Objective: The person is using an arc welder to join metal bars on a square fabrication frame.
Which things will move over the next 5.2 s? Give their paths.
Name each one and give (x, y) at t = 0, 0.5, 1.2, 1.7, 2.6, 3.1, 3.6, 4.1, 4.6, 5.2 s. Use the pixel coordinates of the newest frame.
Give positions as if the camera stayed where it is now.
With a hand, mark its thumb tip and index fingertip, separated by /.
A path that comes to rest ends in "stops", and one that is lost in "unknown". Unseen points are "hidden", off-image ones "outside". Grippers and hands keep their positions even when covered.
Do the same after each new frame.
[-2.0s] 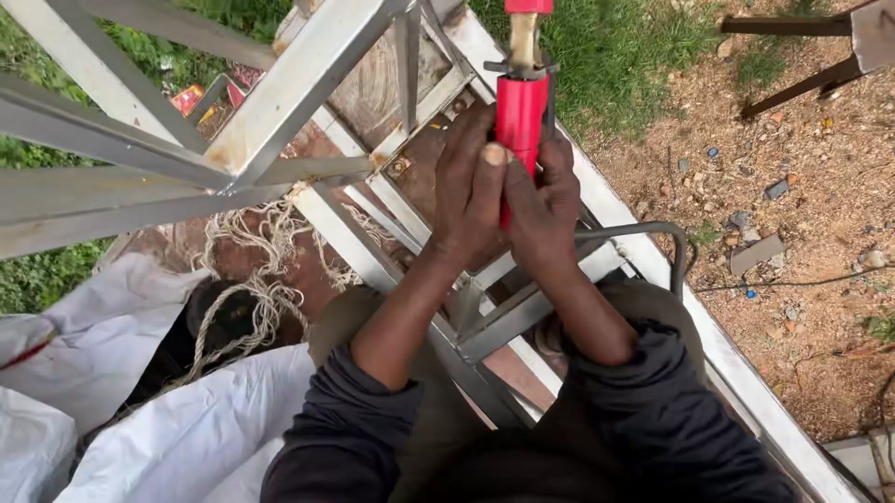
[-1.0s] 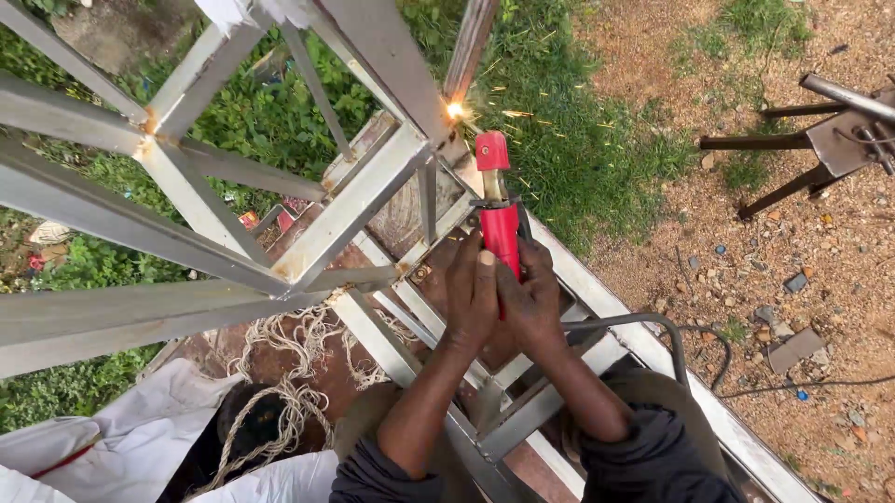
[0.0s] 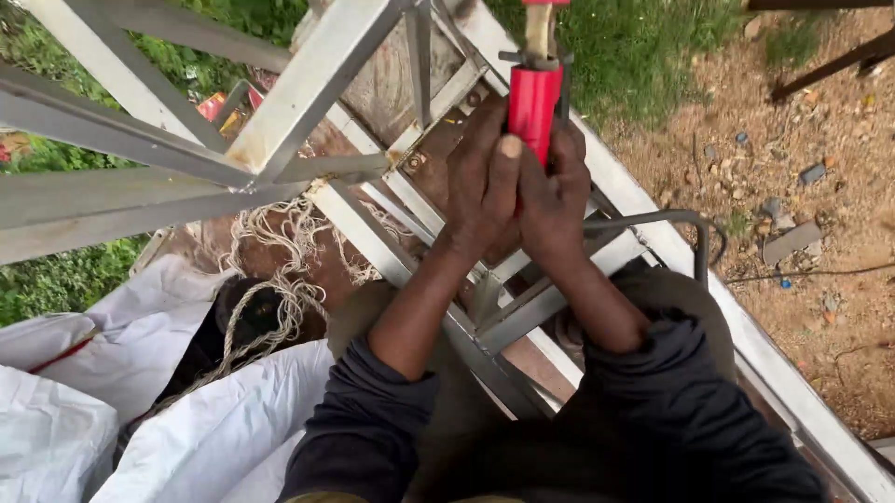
red electrode holder: (534, 92) (514, 79) (508, 77) (516, 78) (508, 78) (521, 82) (512, 78) (509, 82) (519, 79) (516, 79)
left hand: (511, 139)/(520, 102) (497, 127)/(501, 87) (495, 125)/(495, 89) (501, 128)/(505, 89) (491, 126)/(498, 90) (504, 131)/(503, 90) (498, 129)/(496, 89) (496, 130)/(498, 93) (505, 129)/(504, 92) (503, 129)/(495, 93)
right hand: (523, 149)/(525, 126) (504, 138)/(515, 104) (502, 136)/(508, 104) (504, 139)/(512, 108) (498, 141)/(511, 107) (510, 144)/(515, 110) (505, 141)/(511, 109) (501, 143)/(507, 111) (512, 140)/(513, 110) (507, 138)/(514, 109)

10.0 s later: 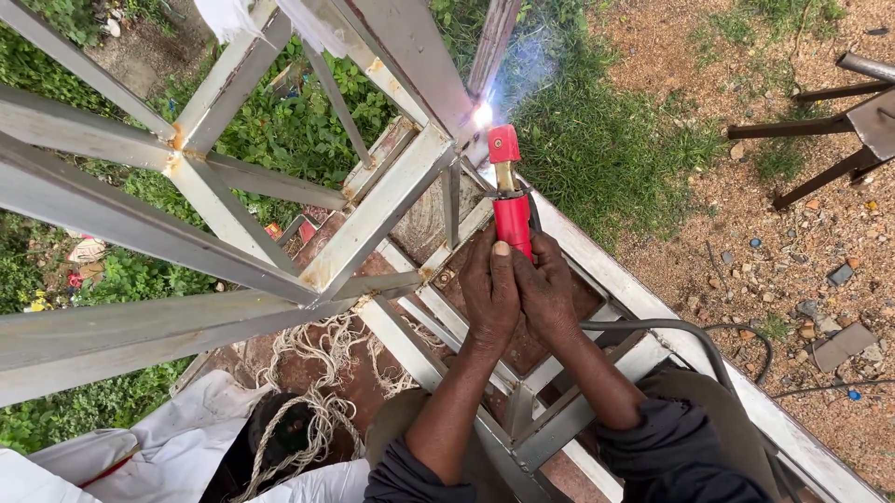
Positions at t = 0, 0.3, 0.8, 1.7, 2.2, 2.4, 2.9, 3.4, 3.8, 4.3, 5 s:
red electrode holder: (512, 210) (530, 211) (515, 212) (512, 214) (531, 211) (517, 207) (503, 204) (503, 206) (503, 213) (508, 213) (521, 218)
left hand: (501, 244)/(503, 220) (515, 250)/(510, 218) (505, 247)/(504, 222) (503, 252)/(501, 226) (495, 248)/(494, 216) (494, 245)/(496, 212) (490, 248)/(487, 214) (492, 250)/(487, 215) (495, 254)/(493, 220) (502, 255)/(497, 220) (510, 262)/(500, 223)
right hand: (514, 250)/(513, 232) (526, 252)/(521, 241) (517, 250)/(512, 235) (514, 255)/(509, 239) (528, 242)/(517, 231) (516, 241)/(505, 231) (507, 242)/(494, 231) (506, 245)/(494, 232) (506, 251)/(495, 240) (510, 249)/(496, 239) (521, 255)/(512, 244)

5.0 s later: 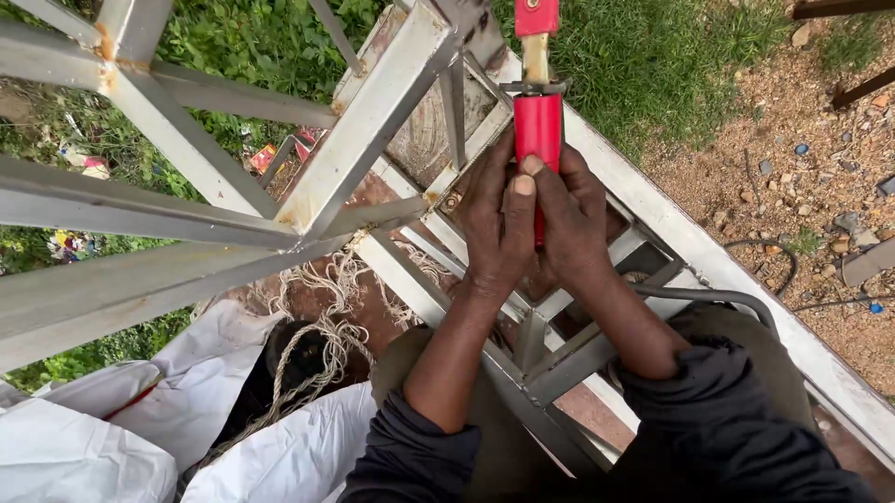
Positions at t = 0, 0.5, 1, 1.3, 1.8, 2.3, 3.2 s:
red electrode holder: (537, 116) (524, 108) (528, 107) (528, 107) (530, 116) (539, 99) (542, 97)
left hand: (522, 173)/(510, 125) (516, 167)/(507, 122) (522, 165)/(509, 122) (524, 164)/(506, 120) (523, 171)/(510, 130) (536, 164)/(516, 120) (542, 163)/(518, 116)
right hand: (536, 164)/(525, 151) (527, 159)/(515, 147) (532, 156)/(516, 146) (533, 157)/(519, 146) (536, 163)/(520, 152) (551, 147)/(531, 140) (553, 143)/(533, 135)

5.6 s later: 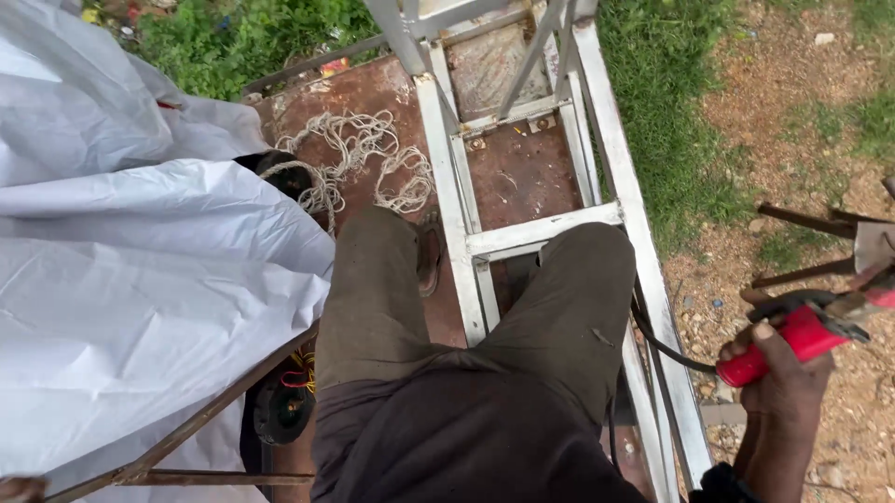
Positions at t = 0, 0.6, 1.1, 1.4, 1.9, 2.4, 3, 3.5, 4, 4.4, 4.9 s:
red electrode holder: (808, 333) (885, 465) (747, 436) (740, 420) (702, 416) (687, 414) (701, 412) (714, 417) (705, 405) (711, 407) (720, 411)
long welding rod: hidden (340, 266) (598, 210) (604, 204) (620, 221) (587, 141) (627, 222) (628, 236) (627, 230) (625, 232) (627, 237)
left hand: (29, 432)/(30, 419) (382, 209)/(384, 202) (587, 215)/(591, 205) (615, 211)/(630, 205) (662, 270)/(657, 278) (650, 190)/(632, 202) (649, 243)/(656, 241) (643, 249)/(656, 245) (639, 245)/(654, 240) (632, 241)/(649, 237) (629, 240)/(660, 244)
right hand: (759, 334)/(777, 321) (834, 452)/(874, 409) (714, 435)/(739, 425) (706, 411)/(734, 408) (672, 416)/(690, 408) (655, 413)/(683, 411) (663, 402)/(697, 389) (673, 410)/(700, 403) (674, 402)/(701, 394) (677, 406)/(702, 397) (682, 407)/(706, 404)

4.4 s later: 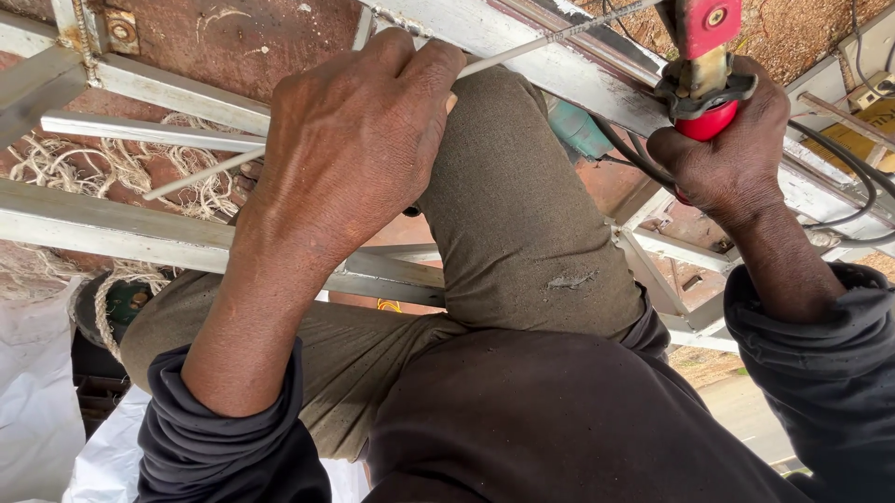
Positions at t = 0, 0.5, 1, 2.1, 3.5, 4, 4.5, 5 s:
red electrode holder: (705, 101) (716, 92) (709, 94) (738, 245) hidden hidden hidden hidden
long welding rod: (413, 92) (424, 93) (420, 103) (25, 43) hidden hidden hidden hidden
left hand: (436, 91)/(443, 54) (430, 91)/(468, 44) (432, 107)/(485, 60) (94, 121)/outside unknown
right hand: (670, 142)/(683, 101) (676, 136)/(693, 100) (674, 135)/(688, 100) (719, 356)/(716, 161) unknown

